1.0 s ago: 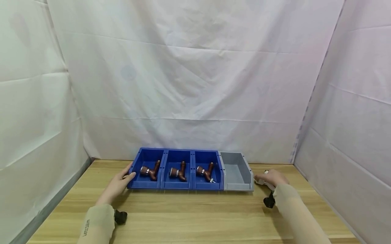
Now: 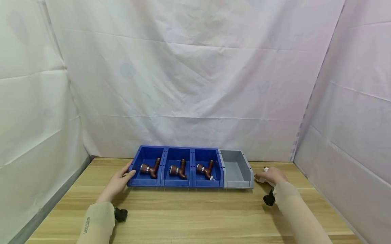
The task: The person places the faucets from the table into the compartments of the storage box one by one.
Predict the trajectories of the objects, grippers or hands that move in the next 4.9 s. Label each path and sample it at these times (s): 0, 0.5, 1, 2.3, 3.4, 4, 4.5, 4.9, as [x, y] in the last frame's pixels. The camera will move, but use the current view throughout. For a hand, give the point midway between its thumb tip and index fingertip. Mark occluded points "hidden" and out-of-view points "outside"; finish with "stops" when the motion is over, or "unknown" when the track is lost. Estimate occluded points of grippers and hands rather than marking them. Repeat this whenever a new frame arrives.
white faucet: [265, 175] [265, 174] [266, 172] [265, 167] [264, 162] [261, 159] [258, 157] [255, 156]
right hand: [262, 179] [263, 179] [264, 178] [264, 172] [262, 167] [260, 163] [257, 162] [254, 161]

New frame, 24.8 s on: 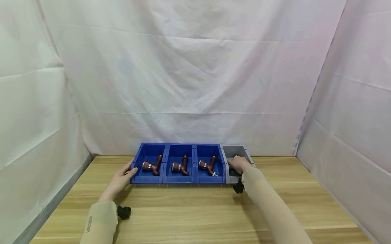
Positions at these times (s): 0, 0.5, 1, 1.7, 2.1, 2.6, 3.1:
right hand: [231, 163] [232, 167] [233, 160] [248, 153] [260, 158] [260, 166] unknown

